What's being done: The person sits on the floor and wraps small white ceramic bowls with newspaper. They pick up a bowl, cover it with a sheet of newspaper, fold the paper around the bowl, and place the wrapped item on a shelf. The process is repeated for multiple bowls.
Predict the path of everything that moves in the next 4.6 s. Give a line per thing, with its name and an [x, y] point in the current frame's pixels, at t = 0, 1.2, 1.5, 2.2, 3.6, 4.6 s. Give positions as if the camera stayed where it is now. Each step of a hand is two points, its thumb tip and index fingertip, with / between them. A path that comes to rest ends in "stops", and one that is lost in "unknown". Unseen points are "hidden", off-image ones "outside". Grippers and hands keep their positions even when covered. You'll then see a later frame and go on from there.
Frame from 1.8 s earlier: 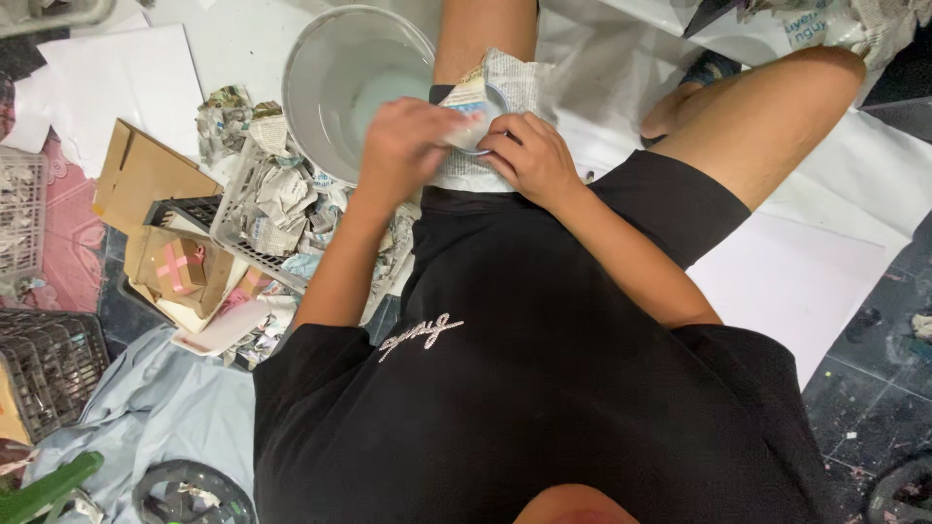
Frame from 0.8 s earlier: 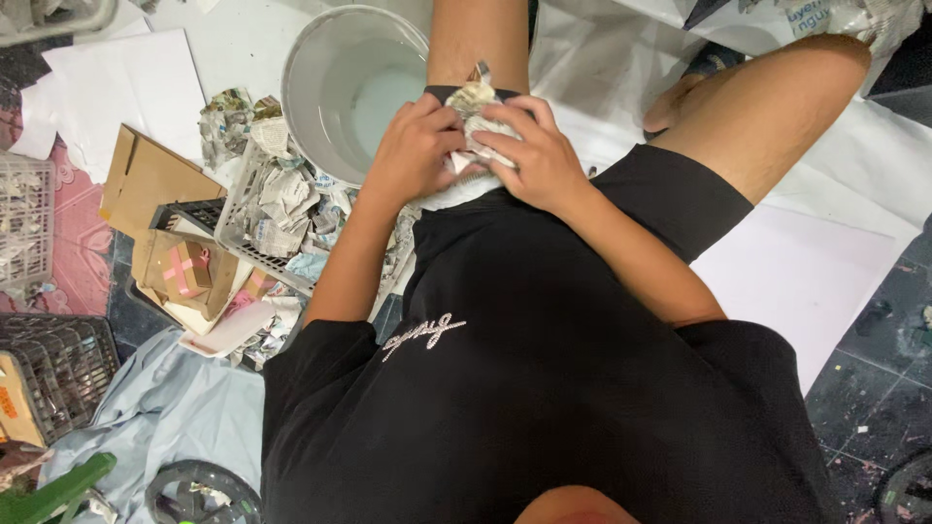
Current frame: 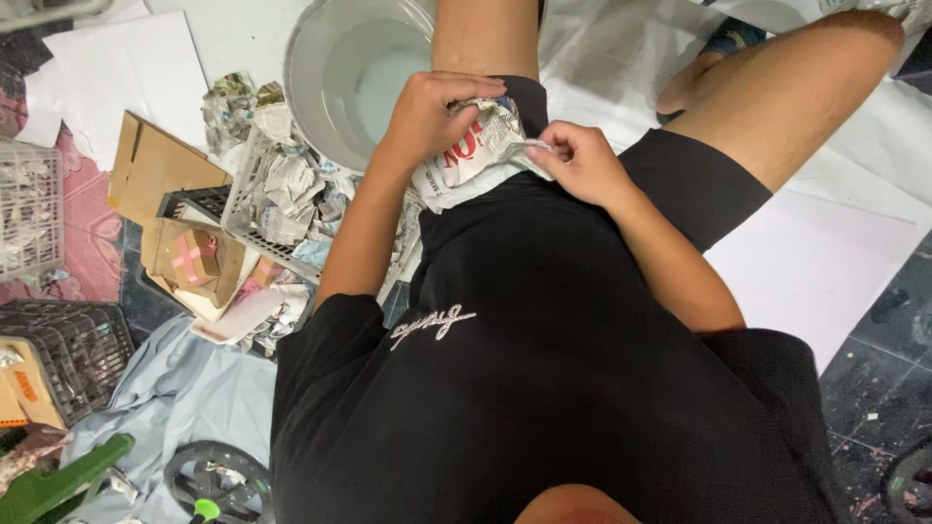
newspaper-wrapped bowl with red print: [478, 148] [478, 139] [484, 133] [480, 119] hidden hidden
left hand: [472, 106]/[497, 87] [437, 168]/[461, 145] [462, 176]/[472, 163] [471, 146]/[466, 114] [523, 115]/[532, 67] [403, 254]/[397, 262]
right hand: [528, 152]/[540, 143] [508, 152]/[496, 119] [509, 160]/[494, 128] [493, 163]/[480, 157] unknown

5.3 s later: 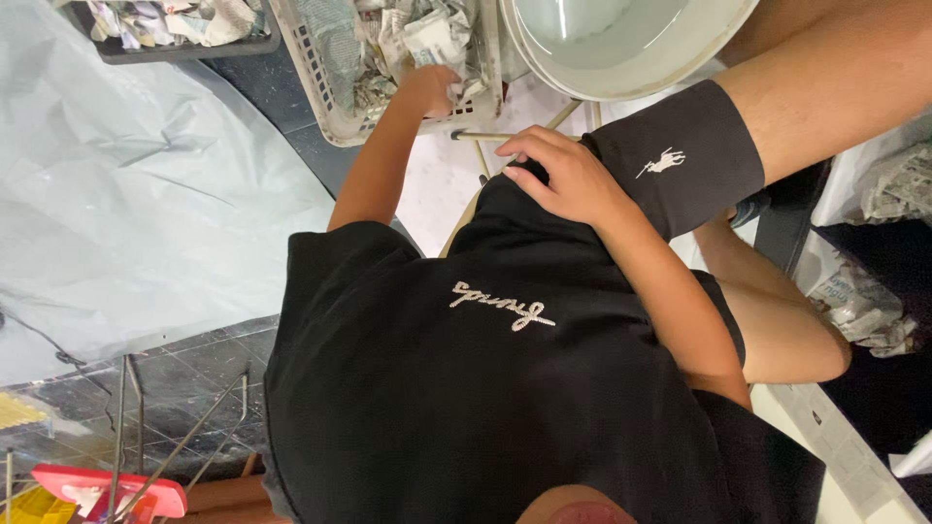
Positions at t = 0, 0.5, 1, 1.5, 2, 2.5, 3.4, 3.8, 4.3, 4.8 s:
newspaper sheet with blue print: [431, 44] [467, 16] outside [755, 274] [824, 252] [807, 241] [818, 241] [812, 239] [846, 243] [804, 153]
left hand: [440, 106]/[455, 81] outside outside [870, 296]/[896, 281] [845, 249]/[826, 239] [840, 235]/[818, 229] [845, 226]/[807, 212] [839, 257]/[809, 244] [847, 246]/[852, 241] [772, 85]/[755, 71]
right hand: [509, 174]/[503, 153] [512, 176]/[505, 156] [583, 140]/[647, 64] [780, 271]/[774, 225] [845, 262]/[890, 259] [789, 262]/[840, 232] [776, 264]/[819, 267] [806, 238]/[788, 225] [822, 265]/[825, 245] [806, 232]/[787, 224]

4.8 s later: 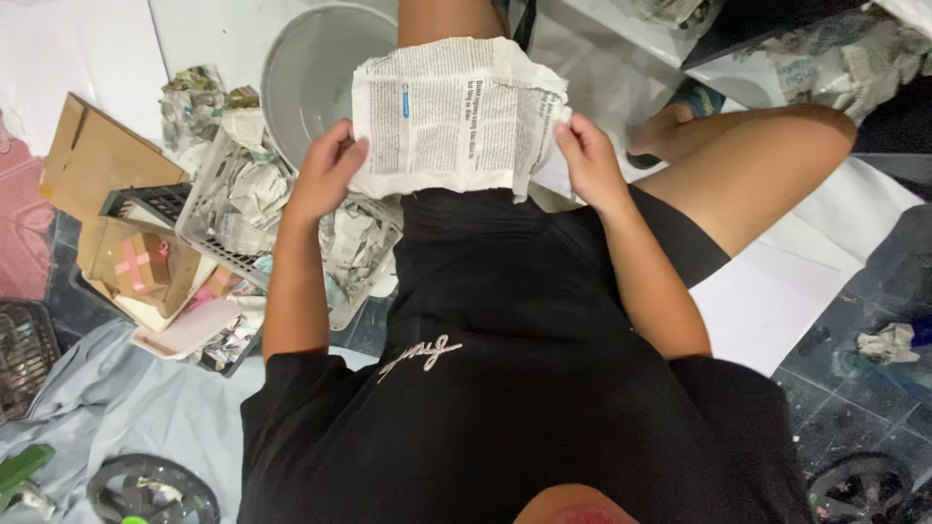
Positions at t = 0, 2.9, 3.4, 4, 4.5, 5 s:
newspaper sheet with blue print: [457, 119] [431, 136] [421, 120] [467, 109] [489, 132] [516, 129]
small white ceramic cup: hidden hidden outside [470, 116] [487, 101] [479, 100]
left hand: [366, 137]/[368, 138] [477, 165]/[477, 146] [490, 190]/[485, 166] [432, 141]/[427, 134] [428, 90]/[423, 83] [474, 141]/[470, 112]

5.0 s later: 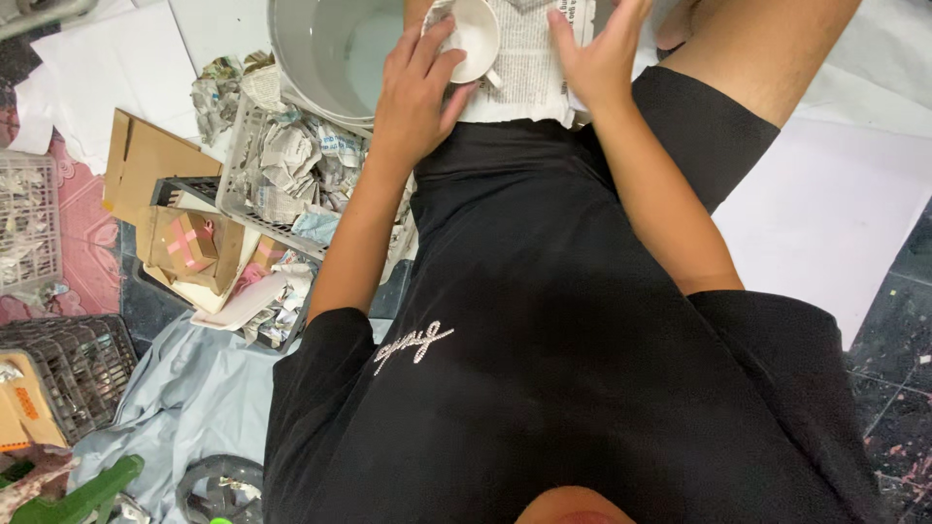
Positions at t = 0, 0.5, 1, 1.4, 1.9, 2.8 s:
newspaper sheet with blue print: [517, 65] [516, 59] [486, 74] [468, 80] [470, 72] [476, 46]
left hand: [471, 90]/[460, 56] [479, 99]/[461, 73] [475, 98]/[469, 57] [422, 84]/[438, 65] [432, 99]/[445, 83] [473, 75]/[460, 53]
right hand: [546, 30]/outside [566, 19]/[550, 26] [527, 83]/[488, 53] [522, 102]/[487, 72] [504, 88]/[496, 76] [481, 50]/[487, 24]

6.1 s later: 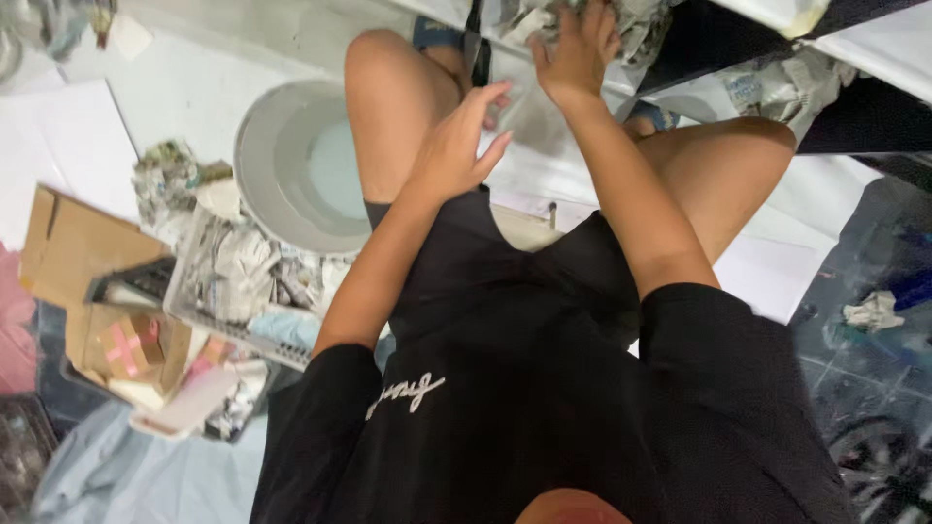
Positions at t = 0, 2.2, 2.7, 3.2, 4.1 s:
right hand: [535, 39]/[557, 6] [319, 336]/[329, 335] [321, 329]/[326, 329] [326, 322]/[305, 294] [557, 243]/[555, 222]

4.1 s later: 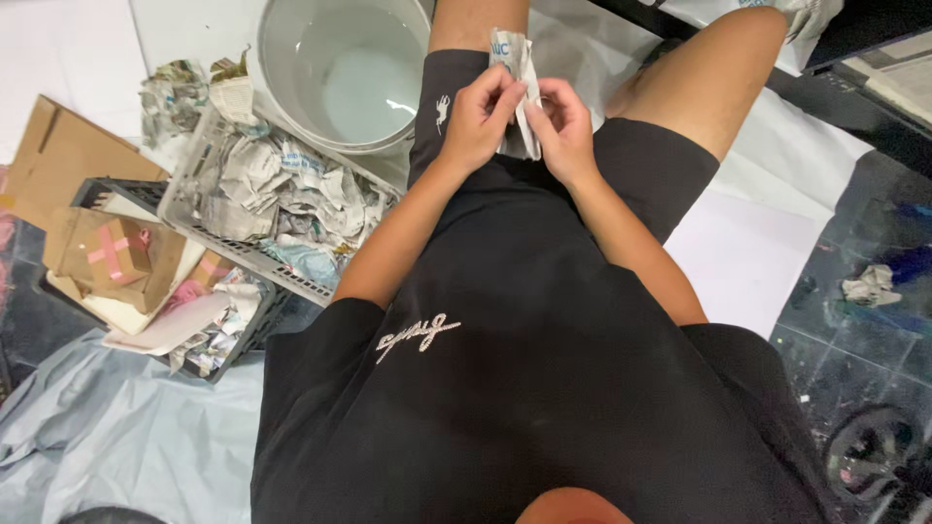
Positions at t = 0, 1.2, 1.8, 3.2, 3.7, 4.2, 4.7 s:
newspaper sheet with gray photo: [514, 90] [532, 55] [462, 65] [426, 119] [413, 96] [420, 73] [425, 98]
shallow white ceramic bowl: hidden hidden hidden hidden outside [480, 95] [458, 81]
left hand: [523, 89]/[512, 103] [481, 143]/[473, 144] [453, 90]/[423, 112] [485, 116]/[489, 82] [477, 89]/[481, 63] [493, 117]/[487, 66] [509, 185]/[519, 175]
right hand: [534, 107]/[531, 88] [580, 56]/[568, 45] [552, 61]/[549, 56] outside outside [503, 87]/[517, 80] [482, 89]/[492, 85]

